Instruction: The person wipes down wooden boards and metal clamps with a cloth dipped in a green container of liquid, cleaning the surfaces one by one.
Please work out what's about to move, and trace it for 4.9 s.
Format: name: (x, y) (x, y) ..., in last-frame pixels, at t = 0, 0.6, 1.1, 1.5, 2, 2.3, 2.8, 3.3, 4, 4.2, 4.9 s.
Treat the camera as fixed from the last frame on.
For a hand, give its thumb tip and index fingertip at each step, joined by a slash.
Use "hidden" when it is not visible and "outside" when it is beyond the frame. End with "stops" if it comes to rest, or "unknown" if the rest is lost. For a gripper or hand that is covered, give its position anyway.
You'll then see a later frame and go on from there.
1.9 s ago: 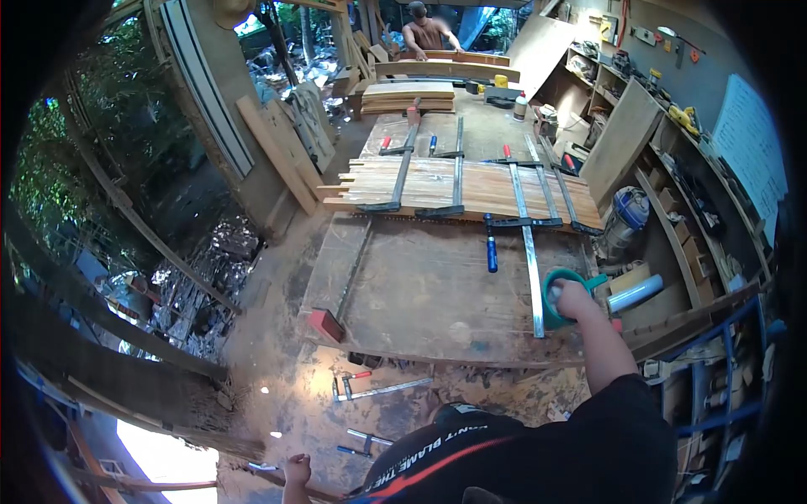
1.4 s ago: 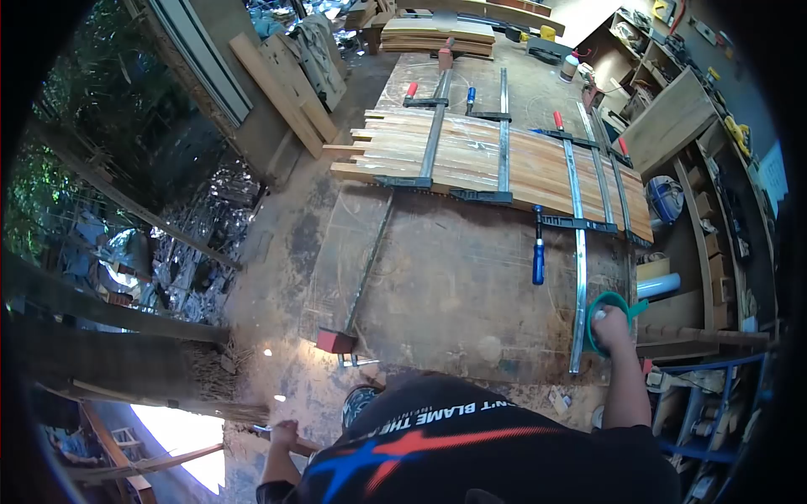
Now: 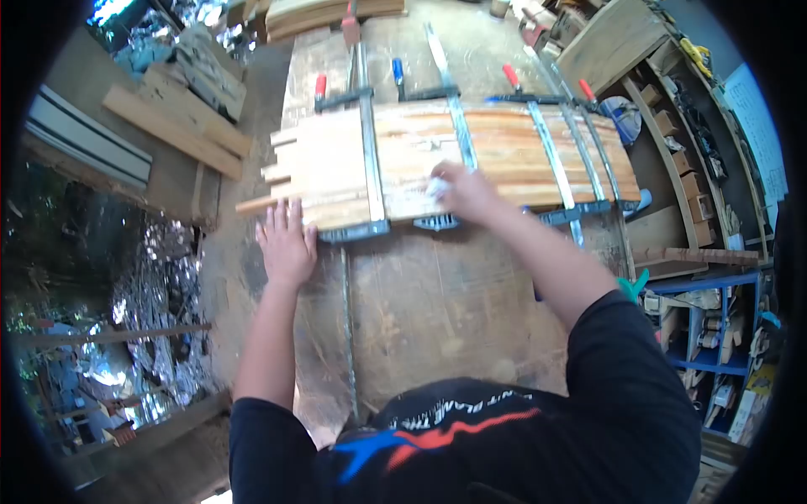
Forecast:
white cloth: (438, 192) (413, 195) (447, 191) (437, 195) (401, 206) (455, 192) (426, 208) (383, 191) (396, 147) (448, 122) (433, 142)
left hand: (311, 227)/(294, 200) (293, 238)/(272, 222) (293, 240)/(273, 229) (291, 242)/(270, 228) (291, 241)/(269, 224) (183, 282)/(164, 273) (317, 193)/(289, 164) (347, 192)/(334, 175) stops
right hand: (435, 194)/(429, 176) (416, 205)/(409, 193) (446, 199)/(437, 190) (449, 205)/(438, 198) (402, 212)/(394, 199) (451, 198)/(449, 191) (447, 216)/(443, 211) (390, 189)/(381, 181) (396, 146)/(397, 152) (437, 128)/(438, 130) (442, 116)/(446, 115)

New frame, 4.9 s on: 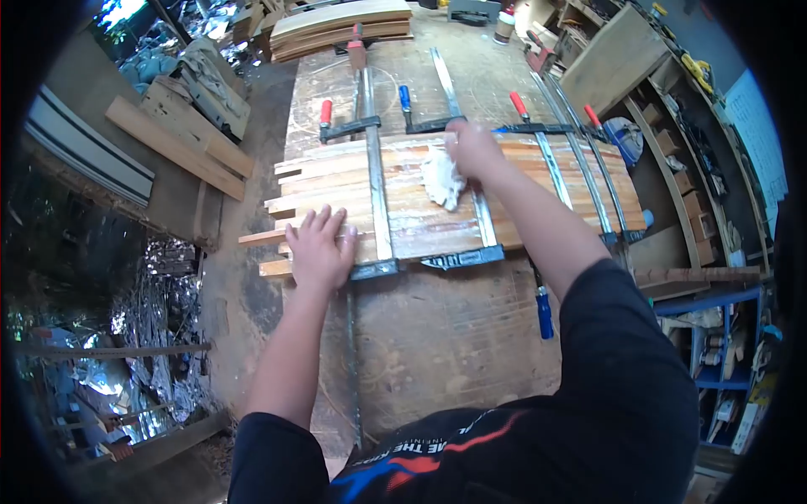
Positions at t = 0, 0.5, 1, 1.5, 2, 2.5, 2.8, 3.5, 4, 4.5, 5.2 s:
white cloth: (441, 178) (387, 149) (400, 142) (426, 180) (439, 161) (439, 138) (383, 141) (382, 143) (443, 167) (454, 221) (429, 147)
left hand: (351, 232)/(340, 212) (352, 232)/(340, 211) (354, 233)/(340, 211) (322, 13)/(306, 4) (355, 204)/(331, 181) (354, 212)/(332, 191) (353, 210)/(332, 189) unknown
right hand: (451, 150)/(455, 149) (394, 155)/(393, 152) (408, 150)/(407, 150) (428, 194)/(430, 193) (446, 165)/(447, 164) (440, 146)/(438, 148) (392, 148)/(392, 147) (387, 146)/(386, 145) (449, 141)/(449, 139) (463, 213)/(463, 210) (435, 140)/(433, 140)

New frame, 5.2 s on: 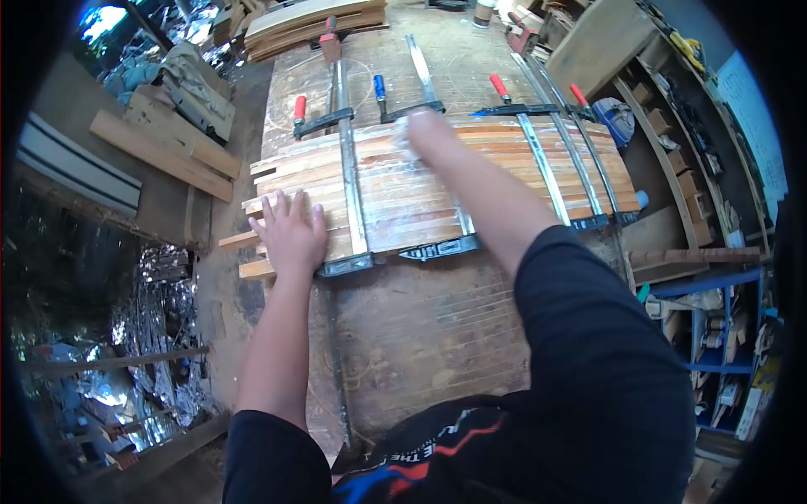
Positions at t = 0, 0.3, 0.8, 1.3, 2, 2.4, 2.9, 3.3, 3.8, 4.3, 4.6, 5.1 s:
white cloth: (403, 135) (355, 136) (380, 251) (356, 149) (351, 139) (389, 215) (415, 184) (407, 131) (386, 224) (392, 226) (413, 182) (355, 139)
right hand: (409, 127)/(407, 128) (371, 127)/(367, 125) (369, 228)/(376, 227) (359, 148)/(360, 149) (357, 128)/(357, 128) (400, 195)/(398, 192) (422, 194)/(424, 194) (415, 117)/(416, 113) (389, 224)/(396, 219) (404, 230)/(402, 214) (423, 181)/(424, 168) (359, 147)/(354, 140)

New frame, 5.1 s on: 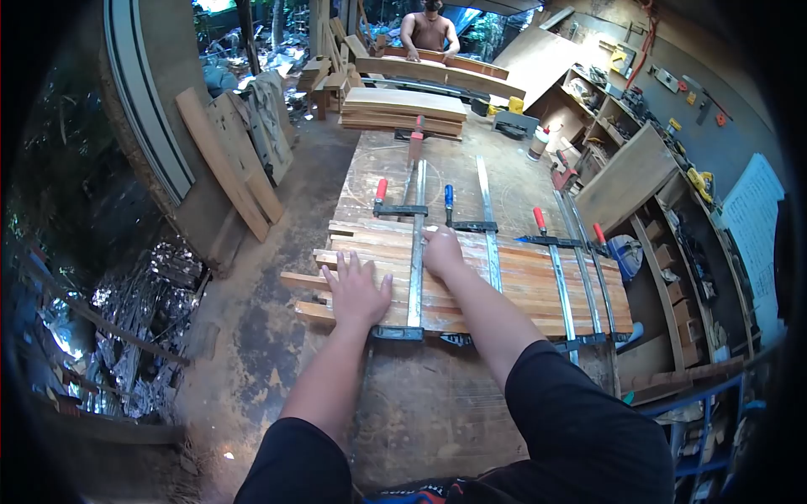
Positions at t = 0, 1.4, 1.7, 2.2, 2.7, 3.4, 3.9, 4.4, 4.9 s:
white cloth: (429, 234) (444, 247) (448, 276) (437, 233) (426, 274) (426, 318) (431, 324) (436, 330) (422, 230)
right hand: (431, 242)/(427, 235) (449, 253)/(446, 251) (458, 277)/(452, 266) (444, 237)/(447, 236) (426, 282)/(427, 281) (431, 312)/(429, 306) (431, 227)/(429, 229) (444, 318)/(442, 315) (435, 230)/(433, 227)

